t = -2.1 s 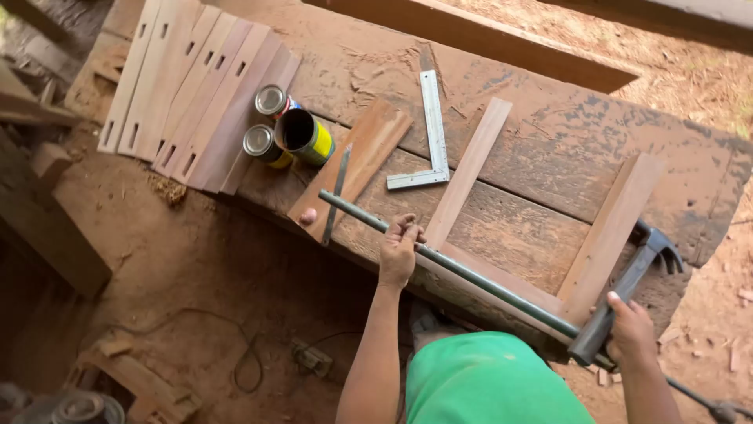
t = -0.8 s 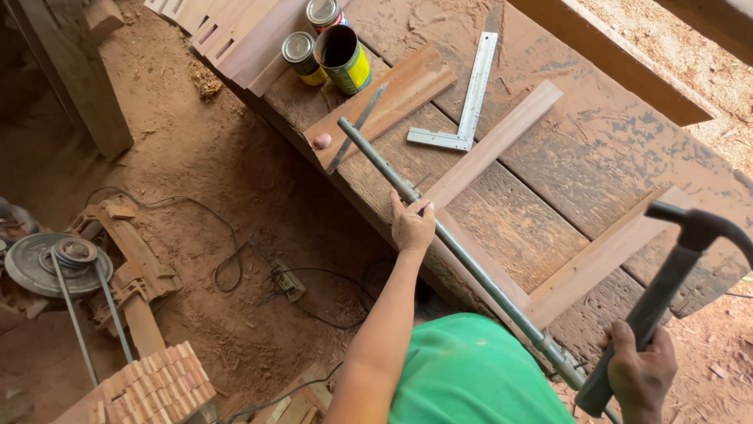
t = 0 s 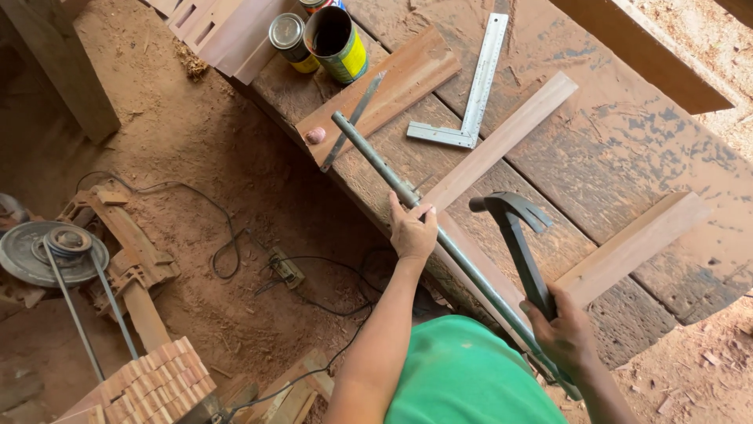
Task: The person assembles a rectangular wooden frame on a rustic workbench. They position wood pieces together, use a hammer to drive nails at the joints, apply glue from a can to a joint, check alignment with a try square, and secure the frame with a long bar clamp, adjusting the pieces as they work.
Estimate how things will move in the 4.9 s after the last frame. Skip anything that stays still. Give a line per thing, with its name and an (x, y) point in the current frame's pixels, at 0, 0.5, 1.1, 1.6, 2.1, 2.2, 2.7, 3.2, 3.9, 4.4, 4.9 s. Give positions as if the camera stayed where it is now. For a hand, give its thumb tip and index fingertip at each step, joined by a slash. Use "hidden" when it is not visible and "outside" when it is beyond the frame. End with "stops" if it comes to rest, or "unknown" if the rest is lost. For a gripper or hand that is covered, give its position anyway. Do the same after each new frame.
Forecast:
black claw hammer: (521, 253) (504, 244) (473, 231) (485, 219) (466, 226) (467, 220) (469, 225) (474, 227) (474, 229) (476, 227) (510, 216)
left hand: (431, 212)/(430, 208) (429, 211)/(429, 206) (431, 210)/(427, 206) (428, 223)/(403, 198) (431, 233)/(393, 228) (431, 233)/(392, 228) (434, 235)/(396, 229) stops
right hand: (526, 308)/(535, 292) (513, 293)/(523, 273) (495, 275)/(494, 239) (502, 269)/(516, 232) (485, 268)/(490, 246) (485, 266)/(485, 246) (485, 268)/(491, 246) (496, 268)/(498, 258) (487, 271)/(497, 254) (492, 270)/(503, 259) (503, 262)/(522, 263)

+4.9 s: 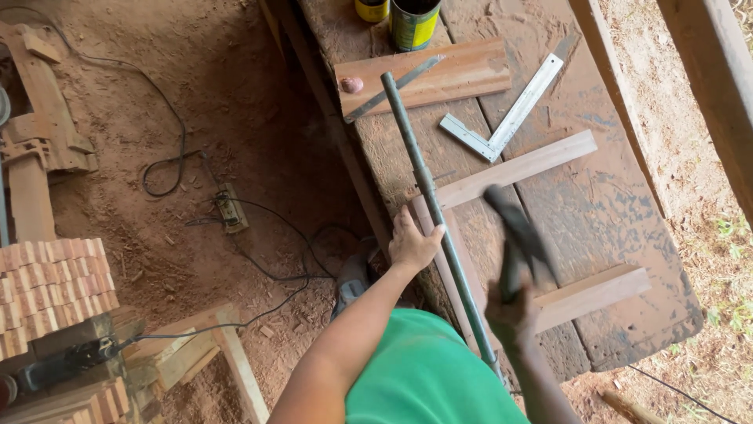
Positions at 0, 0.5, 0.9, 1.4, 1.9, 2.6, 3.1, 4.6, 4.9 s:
black claw hammer: (515, 241) (543, 259) (499, 225) (491, 227) (486, 227) (506, 230) (475, 233) (587, 380) (587, 380)
long metal bar clamp: (459, 273) (458, 274) (457, 275) (458, 276) (458, 272) (457, 273) (455, 273) (481, 288) (452, 283)
left hand: (444, 227)/(405, 207) (443, 228)/(406, 207) (443, 228)/(405, 207) (443, 227)/(405, 207) (444, 224)/(405, 205) (443, 223)/(404, 203) (442, 223)/(404, 202) (468, 288)/(488, 271) (460, 292)/(464, 269)
right hand: (488, 279)/(504, 287) (504, 280)/(520, 282) (485, 268)/(499, 260) (478, 269)/(492, 268) (481, 270)/(493, 265) (487, 267)/(501, 262) (469, 270)/(483, 269) outside outside

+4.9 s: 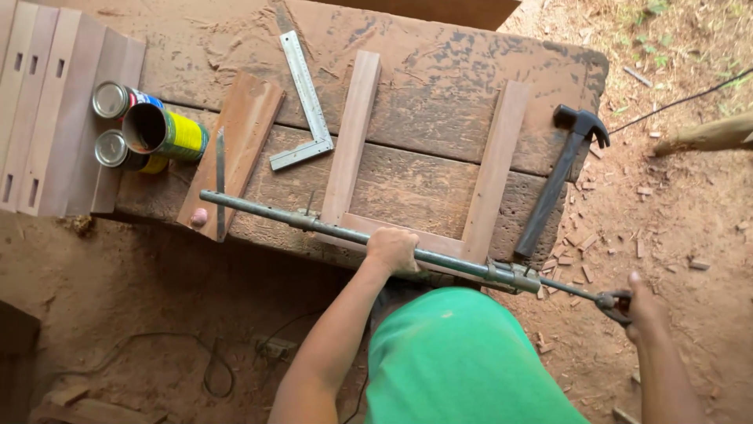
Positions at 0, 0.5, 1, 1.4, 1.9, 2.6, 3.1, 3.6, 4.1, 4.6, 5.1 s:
long metal bar clamp: (421, 256) (419, 264) (429, 264) (419, 262) (422, 262) (425, 252) (440, 259) (436, 253) (420, 249) (437, 251) (407, 225)
U-shaped wooden frame: (412, 239) (412, 239) (412, 239) (412, 239) (412, 239) (408, 265) (408, 269) (406, 264) (396, 260) (406, 258) (395, 246)
left hand: (421, 266)/(406, 250) (417, 270)/(405, 259) (414, 259)/(404, 250) (402, 254)/(396, 251) (407, 258)/(394, 253) (416, 276)/(395, 255) (425, 268)/(394, 250) (403, 239)/(398, 243) (436, 288)/(439, 245) (445, 277)/(447, 247) (437, 297)/(424, 271)
right hand: (637, 275)/(623, 290) (644, 304)/(619, 324) (661, 317)/(650, 322) (630, 303)/(633, 307) (635, 309)/(634, 296) (637, 305)/(634, 308) (640, 314)/(640, 317) (636, 296)/(636, 311) (656, 297)/(647, 304) (670, 332)/(651, 310) (588, 235)/(604, 225)

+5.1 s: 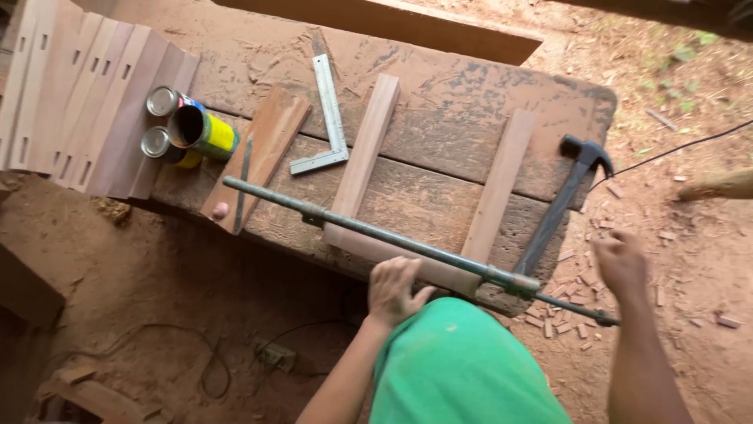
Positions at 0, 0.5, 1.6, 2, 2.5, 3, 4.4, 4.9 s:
black claw hammer: (559, 204) (570, 192) (335, 254) (333, 251) (402, 279) (421, 296) hidden hidden
left hand: (431, 287)/(419, 259) (369, 345)/(344, 347) (303, 226)/(307, 227) (303, 227)/(306, 226) (326, 251)/(324, 243) (375, 270)/(372, 233) (202, 209)/(199, 206) (208, 137)/(212, 135)
right hand: (595, 244)/(614, 236) (559, 205)/(576, 202) (373, 278)/(385, 277) (371, 275)/(383, 278) (429, 305)/(440, 306) (440, 323)/(441, 329) unknown

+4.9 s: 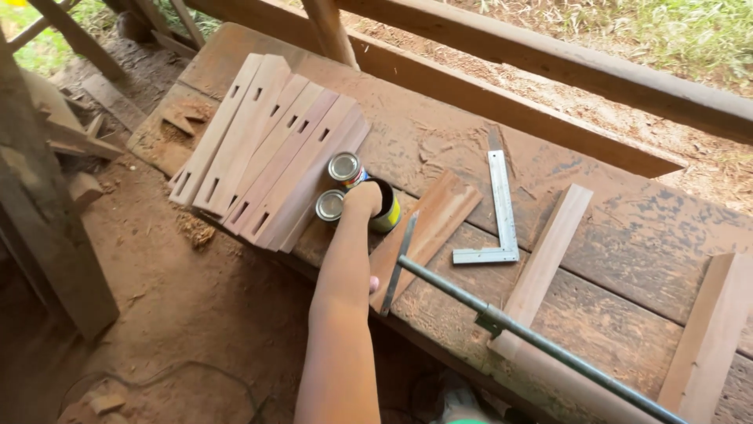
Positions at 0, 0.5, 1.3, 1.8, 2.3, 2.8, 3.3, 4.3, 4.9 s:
black claw hammer: hidden outside outside outside outside outside outside (582, 386) (631, 401)
small metal nail: hidden hidden (393, 184) (506, 368) (518, 359) (518, 346) (519, 345) (525, 340) hidden
left hand: (370, 206)/(371, 204) (380, 212)/(378, 208) (385, 185)/(388, 185) (515, 374)/(511, 355) (527, 362)/(527, 358) (526, 351)/(525, 345) (525, 347)/(525, 341) (529, 344)/(532, 338) (512, 343)/(499, 335)

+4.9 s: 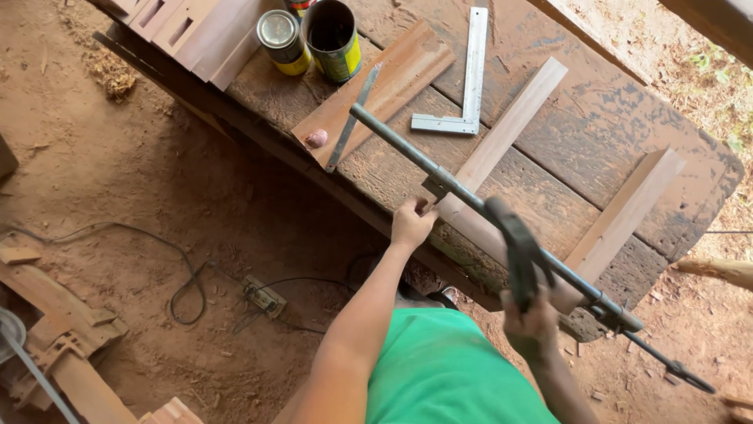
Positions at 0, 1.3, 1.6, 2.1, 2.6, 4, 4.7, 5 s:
black claw hammer: (521, 259) (507, 259) (487, 249) (500, 249) (508, 253) (566, 305) (475, 244) (497, 245)
long metal bar clamp: (529, 247) (529, 247) (523, 241) (526, 242) (526, 242) (518, 240) stops
left hand: (436, 210)/(426, 205) (437, 207)/(431, 187) (440, 205)/(429, 188) (439, 205)/(429, 186) (437, 205)/(428, 184) (447, 165)/(428, 160) stops
right hand: (510, 292)/(519, 289) (482, 290)/(499, 289) (476, 277)/(487, 276) (485, 280)/(496, 277) (485, 281)/(503, 279) (509, 302)/(514, 292) (472, 272)/(487, 278) (481, 276)/(494, 275)

